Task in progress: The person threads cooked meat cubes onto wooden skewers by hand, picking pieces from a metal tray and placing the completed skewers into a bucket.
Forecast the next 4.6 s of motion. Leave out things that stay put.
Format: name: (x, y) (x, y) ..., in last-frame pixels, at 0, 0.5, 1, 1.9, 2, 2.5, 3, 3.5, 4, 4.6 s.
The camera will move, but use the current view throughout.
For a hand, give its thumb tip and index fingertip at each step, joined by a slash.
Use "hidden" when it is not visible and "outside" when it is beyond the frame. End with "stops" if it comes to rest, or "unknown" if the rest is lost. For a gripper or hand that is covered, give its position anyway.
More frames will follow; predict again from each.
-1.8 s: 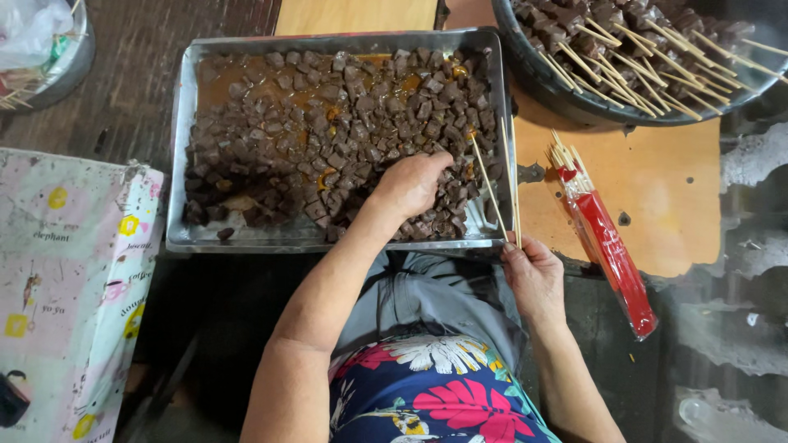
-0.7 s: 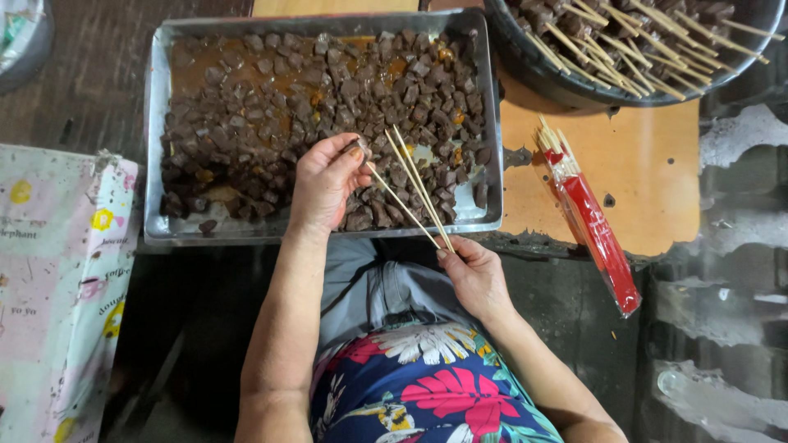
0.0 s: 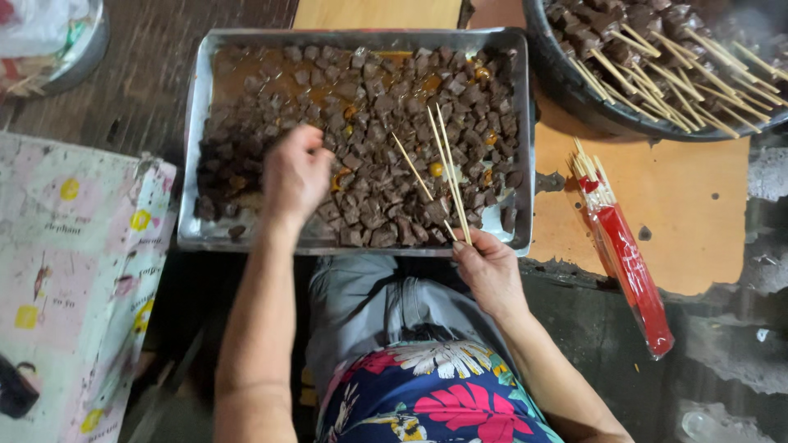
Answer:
wooden skewer: (424, 186) (437, 187) (424, 192) (384, 195) (385, 198) (384, 200) (422, 181) (417, 181) (418, 173) (391, 189)
wooden skewer: (446, 174) (457, 176) (445, 180) (404, 182) (405, 185) (402, 180) (447, 170) (439, 171) (442, 159) (415, 177)
wooden skewer: (453, 172) (465, 175) (451, 179) (412, 179) (413, 182) (410, 179) (453, 169) (446, 169) (448, 158) (423, 177)
brown meat cube: (436, 212) (449, 208) (438, 214) (404, 218) (405, 222) (400, 220) (437, 207) (432, 204) (433, 199) (412, 217)
brown meat cube: hidden hidden hidden (329, 134) (332, 138) (364, 168) (424, 186) (420, 186) (422, 177) (399, 197)
brown meat cube: hidden hidden hidden hidden hidden hidden hidden hidden (354, 110) (358, 135)
left hand: (327, 149)/(321, 130) (299, 79)/(306, 72) (290, 99)/(287, 82) (324, 116)/(336, 122) (326, 121)/(339, 126) (375, 154)/(382, 169) (324, 74)/(307, 64) (334, 83)/(323, 79) (344, 105)/(358, 95) (351, 127)/(357, 117)
right hand: (458, 244)/(454, 236) (470, 240)/(462, 233) (461, 244)/(453, 238) (432, 250)/(423, 241) (431, 253)/(425, 243) (423, 251)/(416, 243) (456, 243)/(448, 234) (454, 237)/(447, 230) (454, 233)/(446, 225) (438, 245)/(430, 235)

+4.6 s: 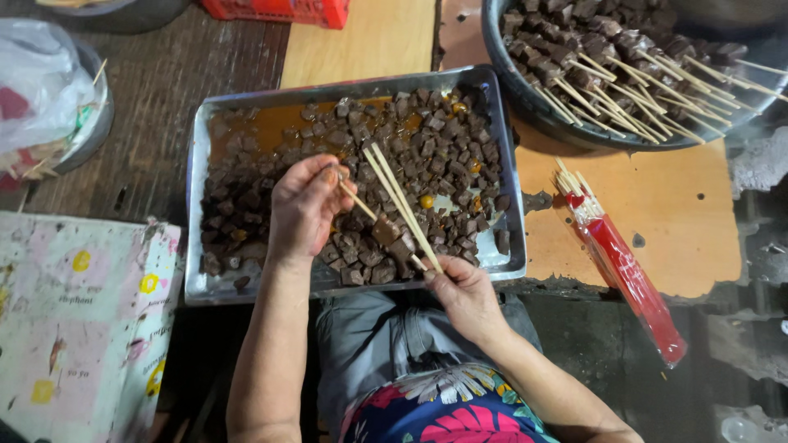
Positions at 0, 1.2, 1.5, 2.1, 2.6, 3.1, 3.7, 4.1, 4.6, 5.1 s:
wooden skewer: (378, 223) (454, 202) (441, 206) (431, 211) (401, 218) (384, 229) (374, 233) (383, 231) (439, 207) (450, 210)
wooden skewer: (400, 209) (483, 193) (469, 196) (453, 199) (428, 205) (411, 216) (400, 218) (405, 214) (469, 194) (481, 196)
wooden skewer: (408, 208) (489, 192) (475, 195) (459, 198) (434, 203) (416, 215) (405, 216) (409, 215) (475, 195) (485, 195)
brown meat cube: (401, 249) (470, 229) (458, 233) (445, 235) (423, 243) (408, 255) (393, 257) (403, 266) (456, 242) (467, 245)
brown meat cube: (387, 230) (460, 210) (447, 215) (433, 217) (409, 227) (393, 239) (381, 240) (393, 247) (447, 224) (459, 227)
brown meat cube: (337, 176) (450, 191) (435, 197) (423, 198) (394, 208) (379, 221) (370, 222) (402, 216) (440, 208) (451, 210)
brown meat cube: hidden hidden hidden hidden (353, 165) (338, 180) (350, 201) (367, 208) (429, 185) (440, 186)
left hand: (330, 170)/(336, 159) (312, 137)/(319, 126) (307, 148)/(310, 144) (336, 160)/(336, 136) (339, 151)/(346, 137) (332, 172)/(340, 158) (349, 196)/(359, 186) (368, 200)/(378, 194) (378, 129)/(361, 122) (349, 141)/(343, 130)
right hand: (430, 274)/(421, 265) (488, 262)/(482, 254) (481, 267)/(475, 256) (468, 267)/(460, 259) (449, 273)/(441, 266) (435, 282)/(428, 274) (416, 285)/(410, 280) (417, 280)/(414, 277) (469, 260)/(466, 259) (480, 262)/(476, 260)

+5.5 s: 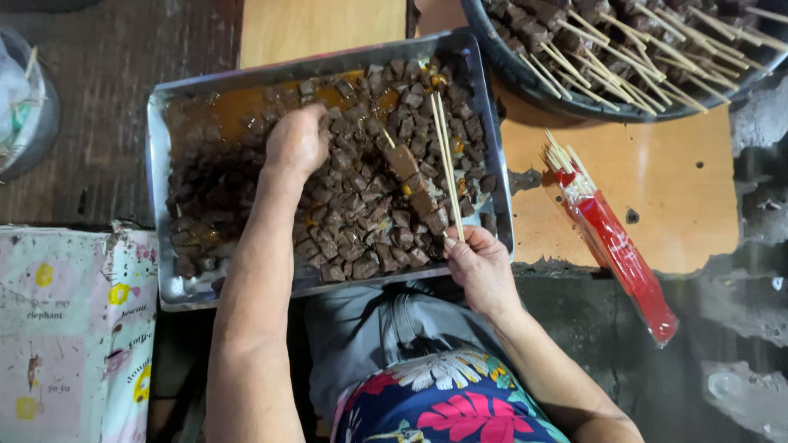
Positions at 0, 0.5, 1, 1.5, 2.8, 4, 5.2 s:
wooden skewer: (415, 186) (374, 195) (360, 201) (357, 202) outside hidden hidden
wooden skewer: (446, 169) (403, 171) (391, 181) (387, 182) outside (467, 192) (394, 208)
wooden skewer: (451, 167) (410, 169) (396, 180) (392, 181) outside (484, 183) (405, 197)
brown meat cube: (436, 221) (401, 230) (394, 237) (390, 238) hidden hidden hidden
brown meat cube: (425, 203) (388, 211) (379, 222) (376, 222) hidden hidden hidden
brown meat cube: (415, 185) (375, 194) (364, 206) (361, 207) hidden hidden hidden
brown meat cube: (401, 161) (357, 173) (344, 186) (341, 187) hidden hidden hidden
brown meat cube: (306, 123) (313, 143) (305, 148) (323, 166) hidden hidden hidden
left hand: (325, 138)/(325, 114) (309, 140)/(308, 122) (297, 147)/(295, 131) (300, 160)/(290, 142) (305, 236)/(282, 226) (379, 130)/(375, 105) (327, 153)/(336, 138)
right hand: (450, 240)/(447, 238) (422, 244)/(418, 242) (413, 252)/(409, 249) (410, 251)/(404, 249) (668, 9)/(662, 16) (495, 252)/(488, 240) (439, 259)/(432, 250)

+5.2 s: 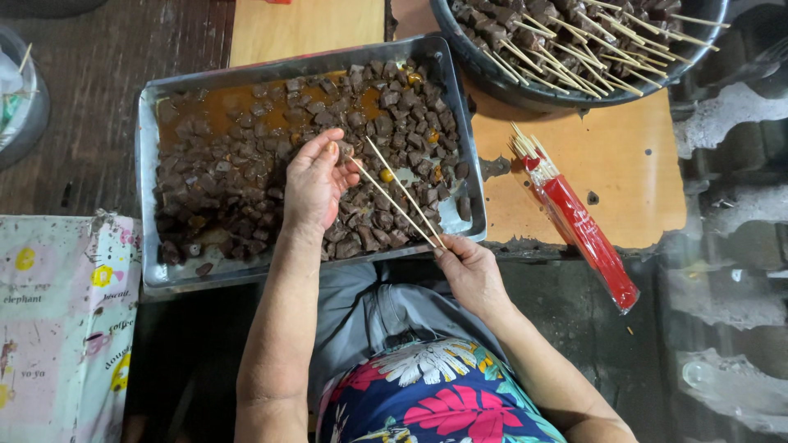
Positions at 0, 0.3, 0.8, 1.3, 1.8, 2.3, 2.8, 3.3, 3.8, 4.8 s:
wooden skewer: (394, 203) (388, 210) (430, 178) (477, 170) (457, 180) (397, 212) (381, 214) (381, 200) (368, 208) (327, 239)
wooden skewer: (405, 192) (393, 191) (449, 162) (499, 160) (477, 169) (415, 200) (393, 191) (401, 184) (386, 193) (340, 225)
brown meat cube: (342, 151) (347, 169) (439, 193) (481, 183) (462, 192) (406, 223) (383, 220) (395, 216) (381, 224) (348, 251)
brown meat cube: hidden hidden hidden hidden hidden (351, 153) (343, 169) (380, 202) (369, 209) (330, 242)
left hand: (331, 147)/(340, 134) (337, 159)/(346, 147) (401, 197)/(402, 173) (416, 201)/(426, 196) (423, 196)/(427, 190) (341, 150)/(344, 140) (346, 169)/(345, 156) (229, 223)/(213, 207) (215, 180)/(200, 175) (240, 201)/(251, 188)
right hand: (437, 252)/(430, 244) (426, 253)/(419, 245) (470, 238)/(459, 233) (503, 229)/(496, 224) (487, 237)/(478, 230) (445, 265)/(436, 255) (417, 258)/(408, 253) (425, 252)/(417, 246) (415, 256)/(405, 252) (388, 280)/(378, 272)

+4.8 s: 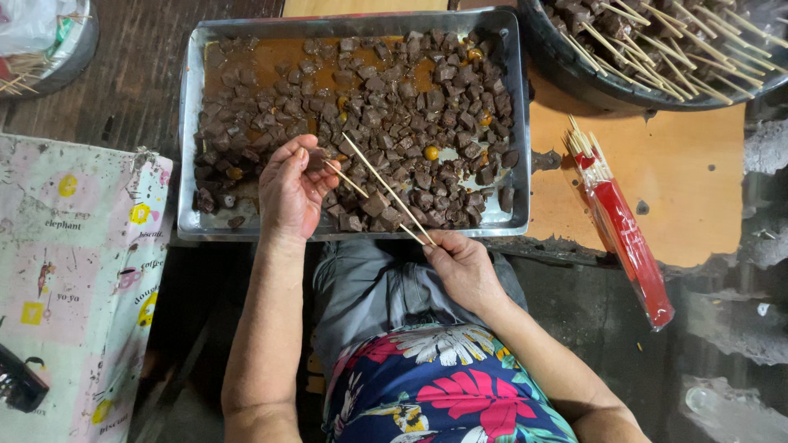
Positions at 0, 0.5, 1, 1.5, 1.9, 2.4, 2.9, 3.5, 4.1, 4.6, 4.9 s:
wooden skewer: (373, 202) (369, 207) (371, 205) (372, 207) (381, 213) (383, 205) (378, 202) (424, 182) (416, 175) (385, 190) (386, 189)
wooden skewer: (388, 190) (379, 193) (388, 188) (394, 190) (400, 198) (402, 192) (389, 182) (448, 168) (441, 161) (409, 177) (410, 176)
brown meat cube: (392, 217) (385, 220) (388, 220) (390, 224) (400, 230) (401, 222) (387, 214) (434, 200) (429, 195) (405, 210) (404, 209)
brown meat cube: (376, 204) (369, 209) (372, 208) (376, 209) (384, 217) (385, 209) (373, 200) (424, 183) (417, 177) (390, 194) (390, 193)
brown meat cube: (315, 159) (326, 167) (333, 171) (332, 167) (327, 164) (335, 156) (350, 173) (413, 168) (405, 162) (375, 180) (375, 179)
brown meat cube: hidden hidden hidden hidden hidden hidden hidden hidden (312, 126) (337, 133) (339, 132)
left hand: (298, 149)/(311, 138) (316, 155)/(326, 144) (319, 170)/(327, 148) (332, 168)/(333, 154) (310, 158)/(321, 145) (323, 150)/(329, 139) (343, 154)/(350, 153) (288, 147)/(288, 131) (319, 139)/(313, 119) (325, 122)/(332, 113) (327, 127)/(333, 114)
right hand: (427, 250)/(418, 241) (422, 253)/(412, 243) (424, 252)/(412, 246) (429, 253)/(418, 248) (437, 259)/(427, 252) (434, 253)/(424, 247) (417, 247)/(409, 241) (463, 237)/(455, 232) (459, 231)/(451, 225) (435, 244)/(425, 239) (437, 242)/(426, 237)

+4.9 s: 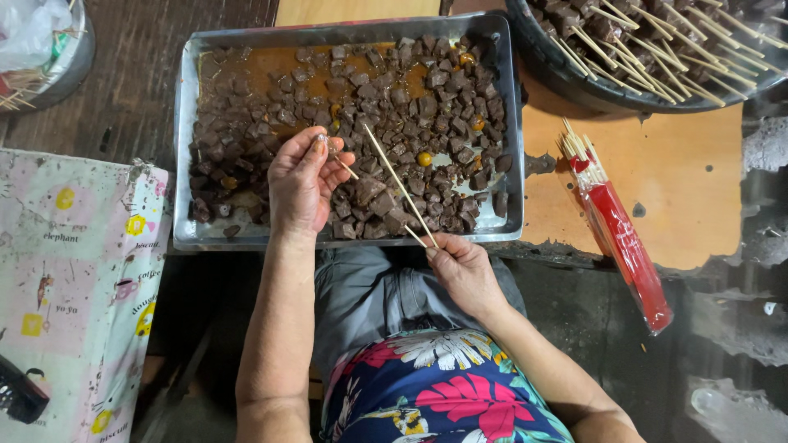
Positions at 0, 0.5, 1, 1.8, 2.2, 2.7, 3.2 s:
wooden skewer: (378, 199) (376, 198) (379, 200) (489, 166) (462, 173) (426, 191) (413, 193)
wooden skewer: (401, 186) (400, 186) (396, 186) (519, 156) (491, 162) (450, 178) (437, 176)
brown meat cube: (396, 219) (396, 219) (394, 219) (495, 186) (471, 195) (440, 211) (426, 211)
brown meat cube: (382, 203) (381, 204) (380, 204) (490, 167) (463, 176) (429, 195) (415, 193)
brown meat cube: (367, 190) (367, 190) (369, 192) (484, 152) (455, 160) (417, 179) (402, 179)
brown meat cube: (329, 145) (325, 149) (358, 179) (477, 137) (447, 145) (406, 167) (390, 167)
brown meat cube: hidden hidden hidden hidden (387, 120) (379, 127) (374, 138)
left hand: (316, 140)/(322, 127) (317, 146)/(323, 134) (355, 172)/(358, 161) (367, 126)/(376, 120) (380, 116)/(385, 102) (371, 122)/(370, 107) (369, 130)/(369, 118)
right hand: (429, 251)/(419, 246) (431, 251)/(421, 244) (427, 252)/(416, 246) (514, 227)/(504, 220) (494, 234)/(486, 228) (472, 246)/(462, 242) (458, 243)/(448, 237)

